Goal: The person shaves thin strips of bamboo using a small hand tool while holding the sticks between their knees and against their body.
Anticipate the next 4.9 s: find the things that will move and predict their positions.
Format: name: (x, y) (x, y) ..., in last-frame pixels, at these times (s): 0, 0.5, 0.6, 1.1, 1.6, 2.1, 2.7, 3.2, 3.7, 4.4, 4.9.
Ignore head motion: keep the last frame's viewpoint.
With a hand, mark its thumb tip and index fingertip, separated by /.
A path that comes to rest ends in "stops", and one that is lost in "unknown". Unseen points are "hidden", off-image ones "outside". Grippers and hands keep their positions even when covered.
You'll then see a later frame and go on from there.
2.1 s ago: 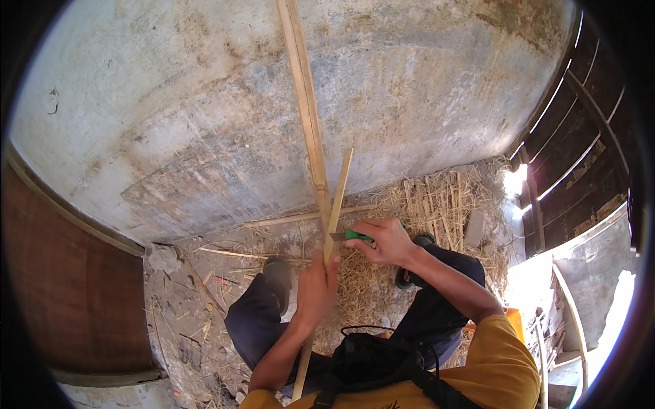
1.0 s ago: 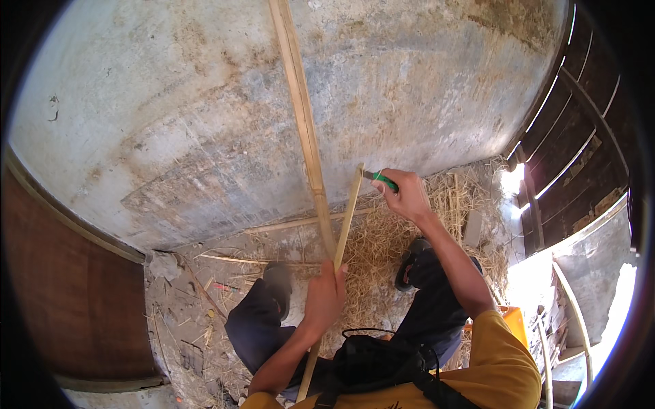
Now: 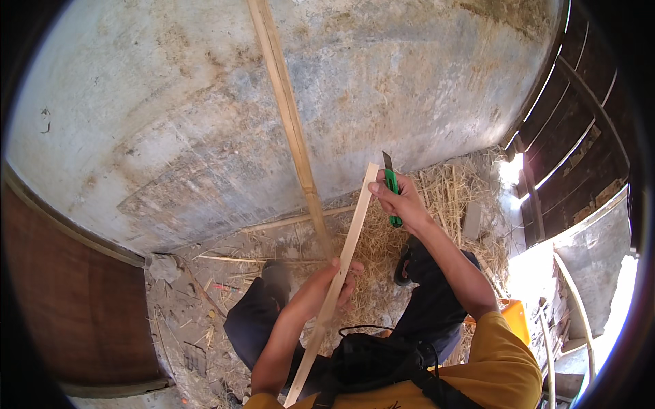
thin bamboo strip: (340, 274) (337, 276) (329, 275) (320, 274) (320, 274) (324, 274) stops
green utility knife: (391, 186) (389, 188) (380, 195) (353, 240) (358, 230) (365, 207) (377, 187) (379, 182) (379, 181) (401, 156) (389, 182)
left hand: (336, 258)/(360, 269) (337, 259)/(355, 261) (332, 258)/(347, 260) (324, 255)/(337, 257) (325, 257)/(333, 261) (328, 261)/(333, 266) (329, 265)/(333, 270) (330, 264)/(332, 268) (330, 263)/(333, 267) (332, 274)/(337, 281) (330, 262)/(345, 260)
right hand: (370, 182)/(372, 189) (369, 186)/(367, 186) (365, 194)/(365, 190) (340, 248)/(342, 238) (341, 236)/(347, 225) (348, 214)/(354, 204) (358, 187)/(366, 183) (361, 184)/(370, 181) (362, 180)/(370, 178) (385, 151)/(392, 156) (378, 185)/(379, 178)

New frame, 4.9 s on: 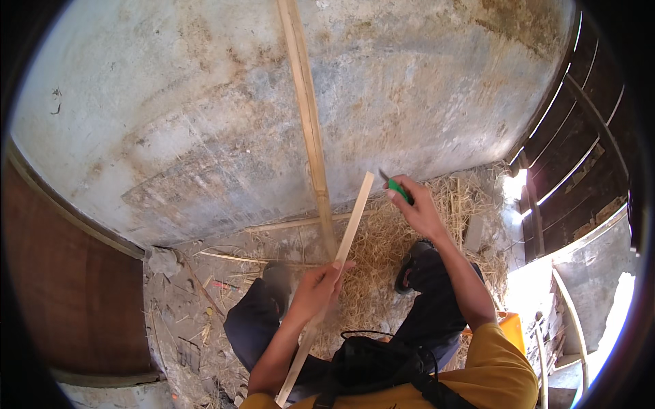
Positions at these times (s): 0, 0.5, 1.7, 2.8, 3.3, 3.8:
green utility knife: (399, 189) (378, 220) (370, 228) (369, 234) stops
left hand: (338, 265)/(352, 264) (329, 256)/(346, 254) (332, 256)/(339, 250) unknown
right hand: (389, 192)/(390, 185) (368, 226)/(370, 214) (361, 237)/(359, 224) stops

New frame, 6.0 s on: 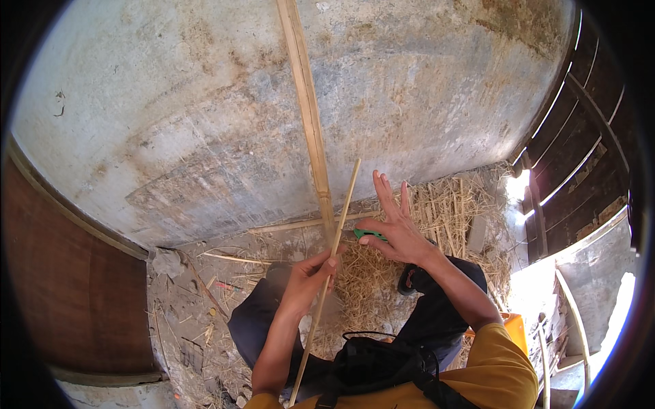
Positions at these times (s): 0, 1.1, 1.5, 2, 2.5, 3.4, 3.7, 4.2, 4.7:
green utility knife: (370, 235) (358, 247) (363, 235) (362, 240) (355, 250) (357, 245) (362, 232) (355, 248) (362, 235)
left hand: (335, 257)/(341, 248) (338, 262)/(324, 236) (346, 272)/(346, 254) (346, 275)/(345, 251) (343, 262)/(338, 252) (339, 261)/(331, 266) (341, 263)/(334, 266) (341, 259)/(333, 267) (344, 266)/(331, 272)
right hand: (362, 241)/(361, 229) (353, 255)/(351, 239) (355, 243)/(356, 229) (353, 248)/(354, 234) (349, 258)/(347, 246) (349, 253)/(350, 240) (352, 239)/(356, 227) (348, 256)/(349, 245) (353, 241)/(355, 230)

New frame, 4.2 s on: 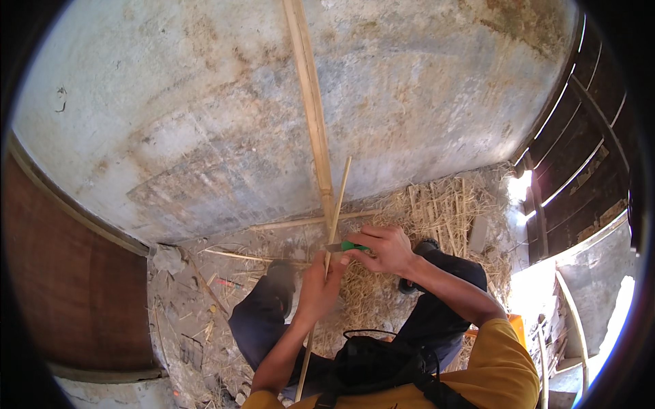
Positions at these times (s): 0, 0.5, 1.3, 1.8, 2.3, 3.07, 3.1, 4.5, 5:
thin bamboo strip: (325, 269) (328, 269) (336, 272) (336, 274) (335, 275) (338, 277) (337, 278) (335, 269) (335, 272)
green utility knife: (357, 246) (364, 233) (385, 199) (391, 186) (377, 201) (392, 192) (389, 198) (363, 265) (368, 251)
left hand: (343, 257)/(334, 265) (346, 264)/(333, 270) (339, 257)/(342, 268) (342, 261)/(342, 267) (340, 261)/(340, 267) (337, 255)/(354, 274) (335, 255)/(355, 274) (330, 328)/(329, 326) (329, 332)/(328, 332)
right hand: (350, 254)/(351, 242) (355, 239)/(357, 228) (373, 202)/(376, 192) (379, 187)/(384, 179) (369, 202)/(371, 191) (382, 196)/(376, 197) (376, 200)/(370, 201) (353, 277)/(359, 257) (357, 263)/(365, 245)

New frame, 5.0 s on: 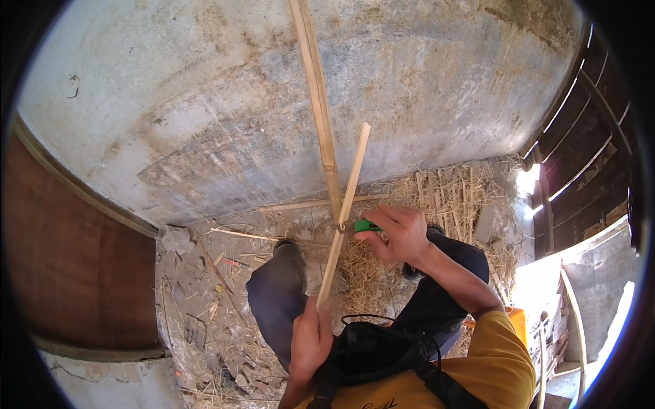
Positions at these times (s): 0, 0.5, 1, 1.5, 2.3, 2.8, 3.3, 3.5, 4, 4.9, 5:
thin bamboo strip: (336, 246) (339, 267) (337, 273) (322, 271) (332, 245) (331, 237) (325, 229) (327, 227) (328, 230) (336, 241) (335, 237)
green utility knife: (368, 226) (390, 189) (392, 183) (423, 159) (360, 245) (360, 241) (352, 254) (354, 256) (356, 248) (379, 204) (377, 209)
left hand: (327, 306)/(326, 306) (329, 325)/(327, 326) (324, 329)/(323, 332) (316, 328)/(318, 332) (322, 303)/(320, 287) (322, 298)/(318, 280) (324, 293)/(315, 277) (326, 292)/(316, 277) (327, 291)/(319, 278) (332, 310)/(324, 300) (329, 306)/(320, 290)
right hand: (357, 237)/(366, 219) (379, 192)/(385, 183) (380, 186)/(387, 178) (416, 155)/(414, 158) (350, 255)/(354, 241) (351, 253)/(355, 238) (346, 266)/(351, 249) (346, 267)/(351, 250) (348, 259)/(354, 243) (369, 211)/(375, 199) (365, 217)/(370, 205)

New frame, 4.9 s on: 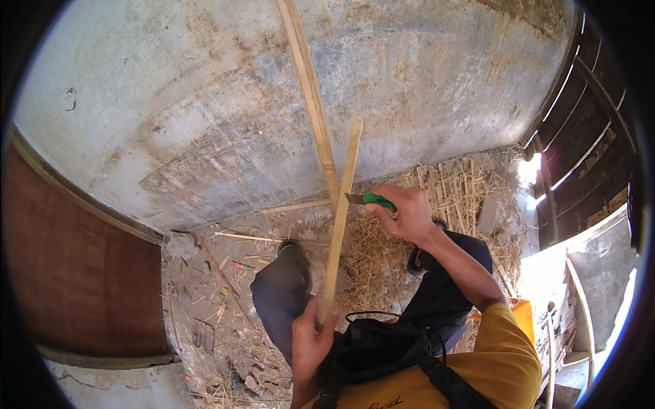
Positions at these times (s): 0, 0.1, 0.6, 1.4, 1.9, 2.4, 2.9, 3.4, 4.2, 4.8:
thin bamboo strip: (337, 239) (335, 235) (326, 222) (323, 226) (331, 246) (345, 265) (328, 236) (322, 223) stops
green utility knife: (378, 200) (376, 205) (349, 260) (349, 244) (368, 208) (414, 142) (358, 235) (348, 263) (345, 268) (350, 247)
left hand: (336, 309)/(328, 298) (332, 304)/(323, 289) (319, 295)/(322, 283) (316, 299)/(318, 293) (323, 311)/(325, 311) (323, 331)/(326, 330) (319, 300)/(317, 292) (322, 294)/(314, 283) (324, 290)/(315, 281) (323, 292)/(318, 286)
right hand: (368, 208)/(373, 195) (363, 214)/(368, 202) (343, 271)/(347, 256) (345, 253)/(350, 239) (360, 213)/(364, 202) (404, 141)/(408, 145) (350, 245)/(353, 230) (341, 278)/(344, 259) (339, 278)/(343, 261) (345, 250)/(353, 236)

